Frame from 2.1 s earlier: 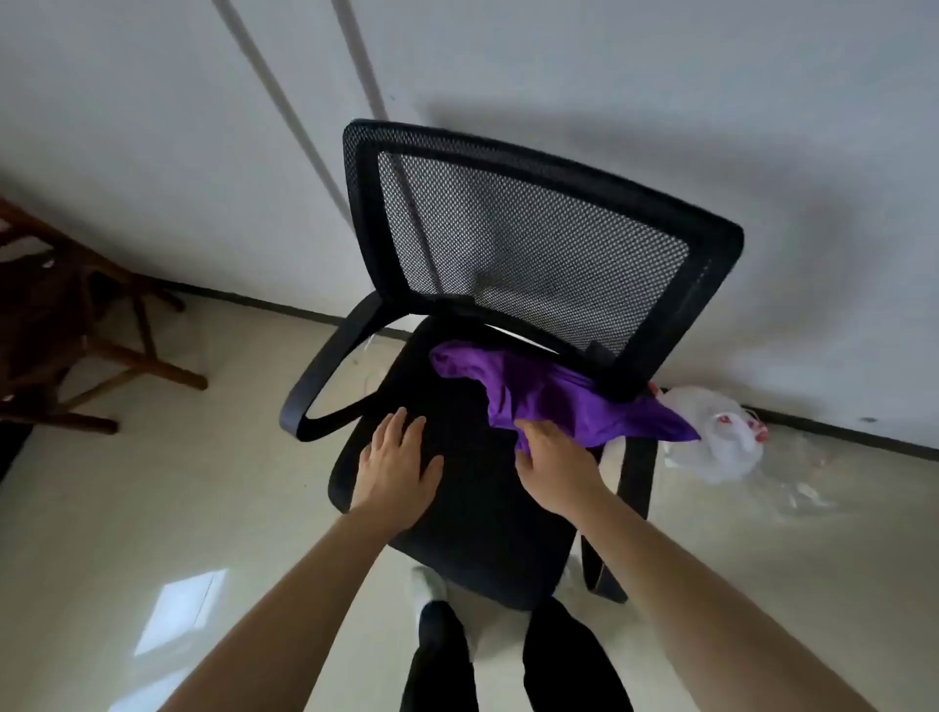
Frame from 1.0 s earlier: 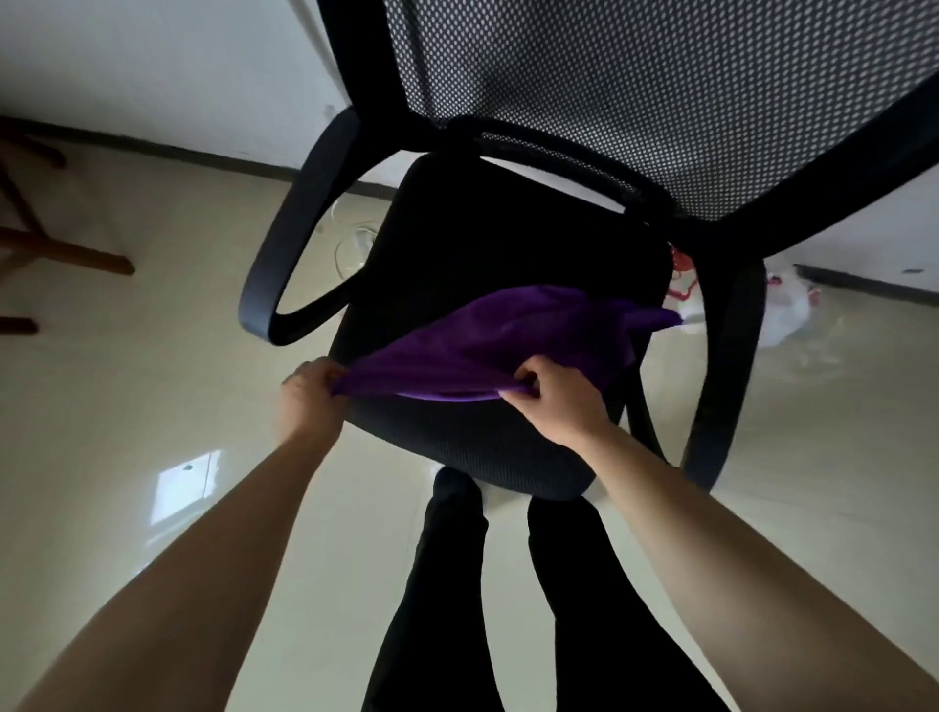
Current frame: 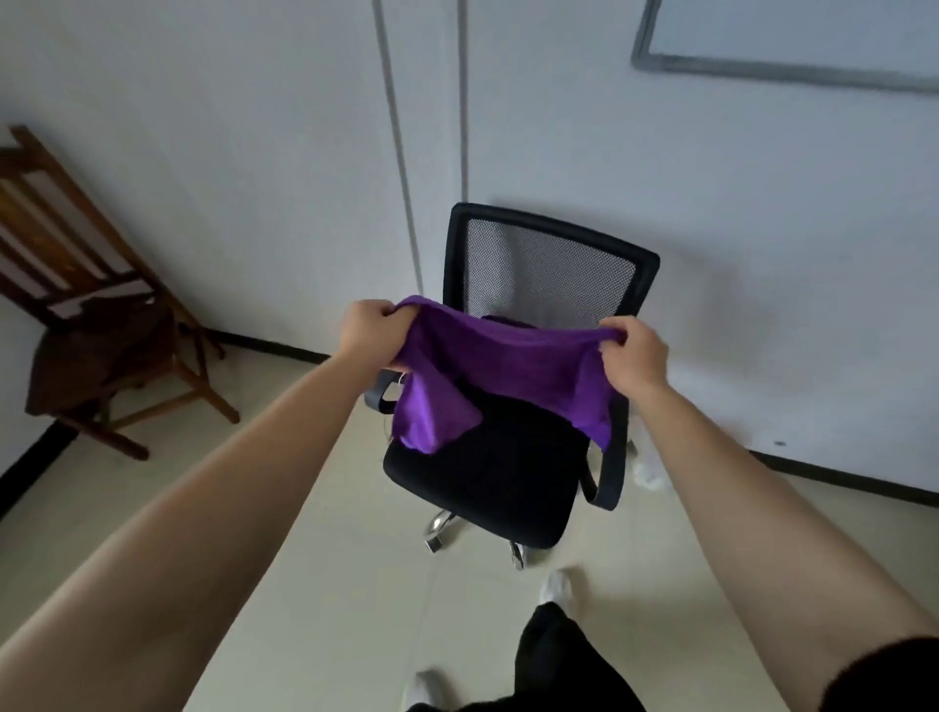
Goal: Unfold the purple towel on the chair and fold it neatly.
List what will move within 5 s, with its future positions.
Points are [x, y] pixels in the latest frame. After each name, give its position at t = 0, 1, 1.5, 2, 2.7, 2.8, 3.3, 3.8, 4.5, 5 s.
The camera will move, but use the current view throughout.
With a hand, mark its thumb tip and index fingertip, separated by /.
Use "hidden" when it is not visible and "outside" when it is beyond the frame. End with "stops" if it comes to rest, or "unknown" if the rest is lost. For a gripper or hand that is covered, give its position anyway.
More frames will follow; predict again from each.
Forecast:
purple towel: [502, 364] [492, 438] [551, 436] [479, 398] [435, 390] [441, 389] [511, 327] [527, 312] [491, 456] [492, 473]
left hand: [411, 306]/[408, 331] [421, 403]/[357, 319] [464, 371]/[489, 364] [425, 342]/[421, 307] [351, 263]/[357, 264] [357, 276]/[366, 286] [439, 176]/[446, 165] [424, 267]/[431, 264] [397, 528]/[397, 529] [372, 581]/[381, 579]
right hand: [608, 342]/[601, 324] [517, 370]/[525, 388] [570, 386]/[590, 386] [575, 325]/[596, 314] [541, 326]/[567, 334] [550, 331]/[561, 338] [648, 219]/[645, 205] [642, 301]/[635, 287] [557, 571]/[554, 565] [545, 622]/[538, 616]

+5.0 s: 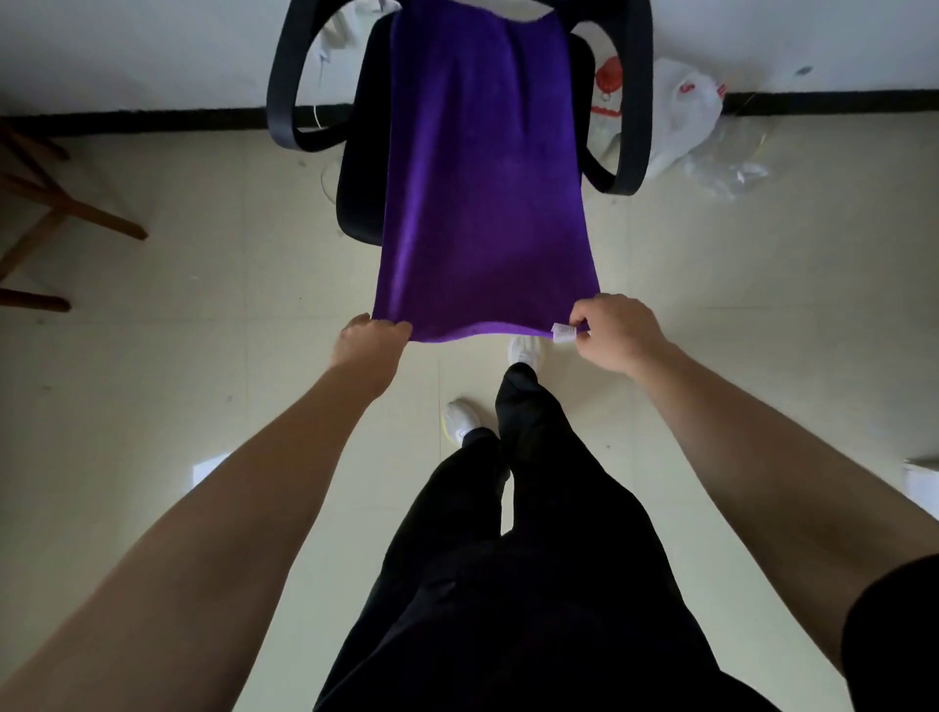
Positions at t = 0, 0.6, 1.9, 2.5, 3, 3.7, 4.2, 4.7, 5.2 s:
purple towel: [487, 179] [480, 121] [478, 106] [470, 121] [461, 162] [467, 167] [460, 165] [460, 160] [460, 172]
left hand: [382, 345]/[390, 341] [395, 220]/[398, 214] [405, 140]/[371, 158] [375, 194]/[368, 207] [371, 221]/[359, 213] [394, 97]/[388, 95] [352, 86]/[350, 86] [381, 128]/[356, 127] [383, 231]/[386, 256]
right hand: [585, 328]/[575, 325] [587, 209]/[577, 206] [540, 130]/[575, 128] [536, 192]/[560, 204] [528, 226]/[559, 211] [539, 101]/[554, 109] [542, 86]/[550, 101] [529, 120]/[554, 134] [536, 233]/[549, 262]

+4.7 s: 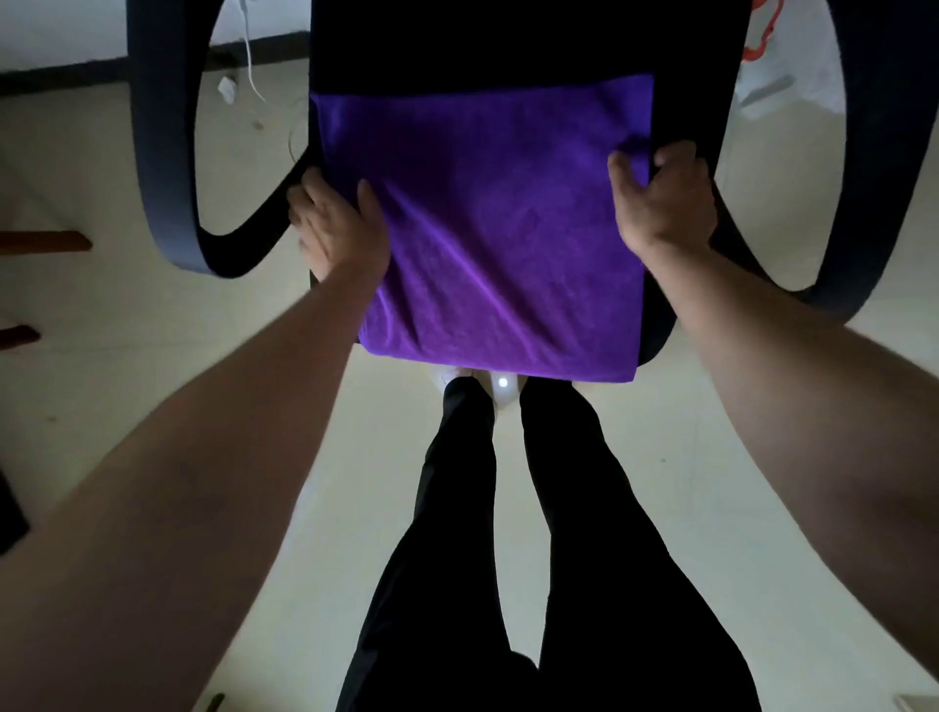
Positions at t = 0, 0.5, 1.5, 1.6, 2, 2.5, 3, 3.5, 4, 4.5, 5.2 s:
purple towel: [496, 228] [495, 235] [504, 379] [504, 375] [491, 286] [483, 211] [482, 207] [486, 239] [491, 231] [515, 224] [425, 259]
left hand: [360, 187]/[318, 181] [385, 336]/[394, 353] [369, 464]/[366, 437] [363, 466]/[349, 433] [320, 322]/[330, 299] [373, 201]/[315, 137] [378, 255]/[337, 256] [446, 259]/[430, 205] [498, 296]/[472, 198] [538, 290]/[511, 189] [331, 263]/[312, 207]
right hand: [619, 153]/[658, 162] [617, 342]/[631, 364] [671, 455]/[662, 425] [674, 453]/[664, 414] [665, 309]/[675, 270] [588, 146]/[636, 80] [613, 182]/[647, 207] [536, 226]/[548, 169] [578, 240]/[652, 189] [653, 224]/[659, 219] [394, 360]/[377, 310]

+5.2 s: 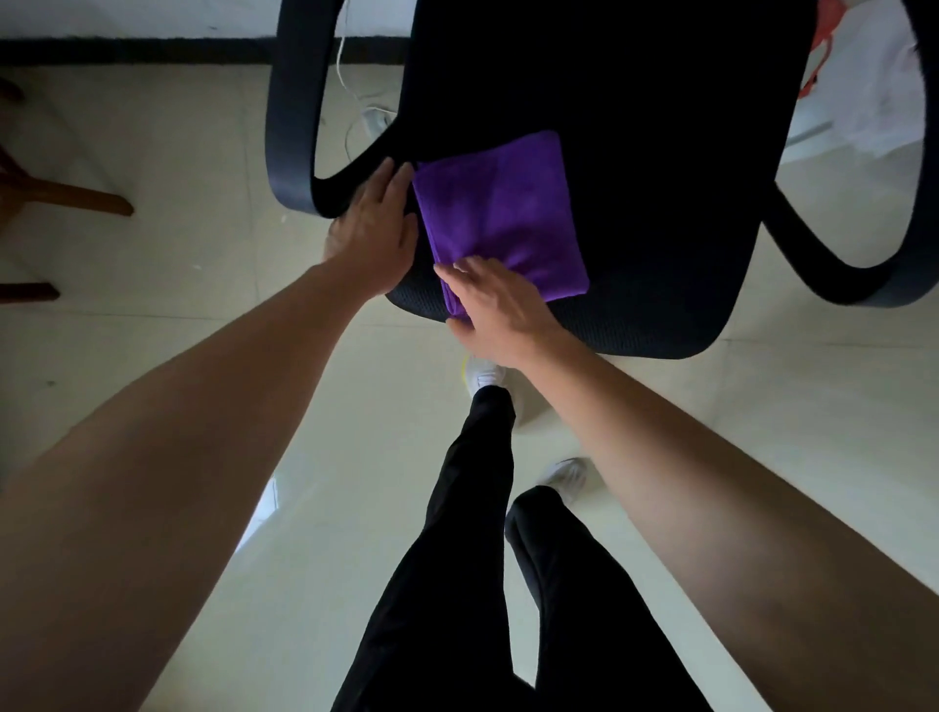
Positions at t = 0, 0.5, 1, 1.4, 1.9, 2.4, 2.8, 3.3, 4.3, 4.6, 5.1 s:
purple towel: [502, 220] [499, 226] [495, 229] [523, 266] outside hidden hidden outside outside outside outside
left hand: [411, 214]/[402, 159] [497, 293]/[474, 186] [472, 217]/[407, 220] [482, 286]/[445, 190] unknown
right hand: [456, 317]/[445, 267] [534, 283]/[537, 217] [541, 226]/[576, 171] [566, 268]/[593, 189] outside unknown

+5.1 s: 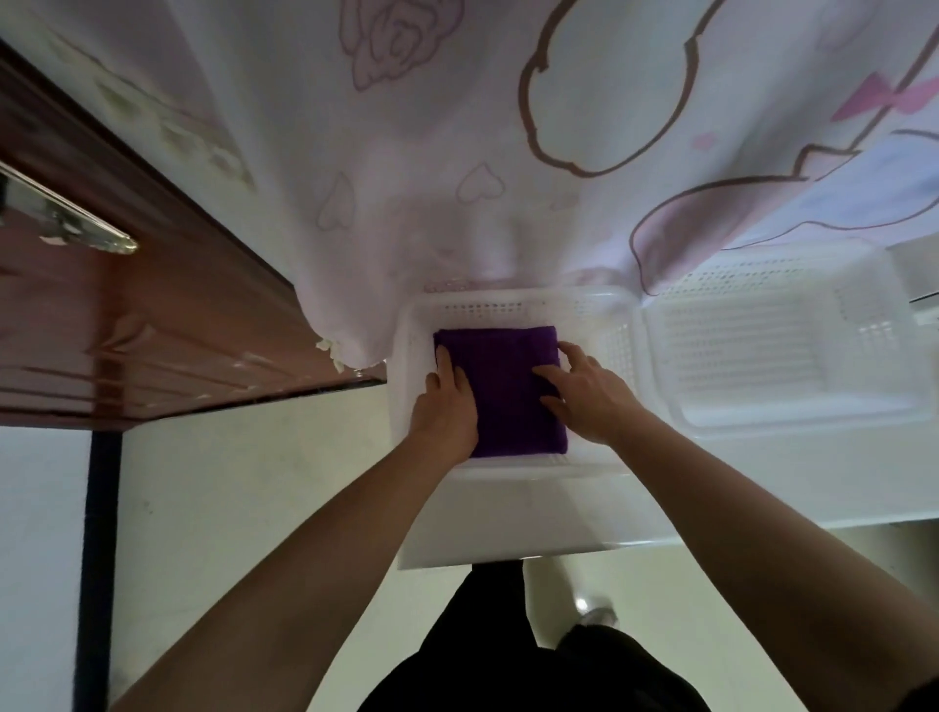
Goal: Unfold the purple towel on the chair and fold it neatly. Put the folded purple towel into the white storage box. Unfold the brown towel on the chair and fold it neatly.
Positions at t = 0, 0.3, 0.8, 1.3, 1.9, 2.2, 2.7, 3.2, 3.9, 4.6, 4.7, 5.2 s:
left hand: [461, 426]/[455, 359] [476, 438]/[476, 365] [466, 390]/[458, 342] [374, 546]/[303, 506] unknown
right hand: [541, 396]/[535, 358] [536, 444]/[528, 368] [540, 391]/[541, 327] [501, 435]/[477, 350] unknown

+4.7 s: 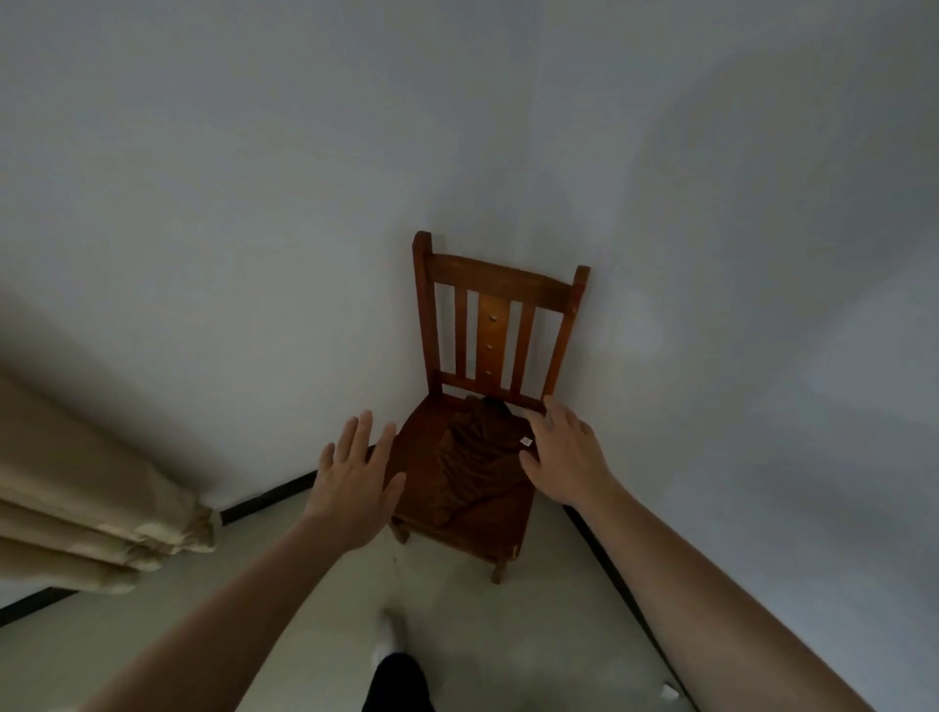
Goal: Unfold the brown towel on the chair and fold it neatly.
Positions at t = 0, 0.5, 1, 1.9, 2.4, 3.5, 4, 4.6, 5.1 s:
brown towel: [480, 455] [480, 455] [481, 453] [478, 465] [473, 466] [463, 444] [445, 370] [430, 401] [466, 317]
left hand: [405, 465]/[388, 415] [432, 431]/[427, 415] [443, 492]/[436, 498] [419, 493]/[406, 488] [401, 500]/[400, 502] [409, 420]/[415, 399] [345, 312]/[354, 303] [347, 278]/[351, 274] [364, 182]/[368, 176]
right hand: [521, 447]/[527, 405] [506, 444]/[518, 425] [500, 488]/[507, 480] [488, 479]/[492, 467] [501, 490]/[509, 490] [503, 428]/[507, 424] [515, 324]/[517, 324] [535, 303]/[532, 298] [571, 207]/[572, 200]

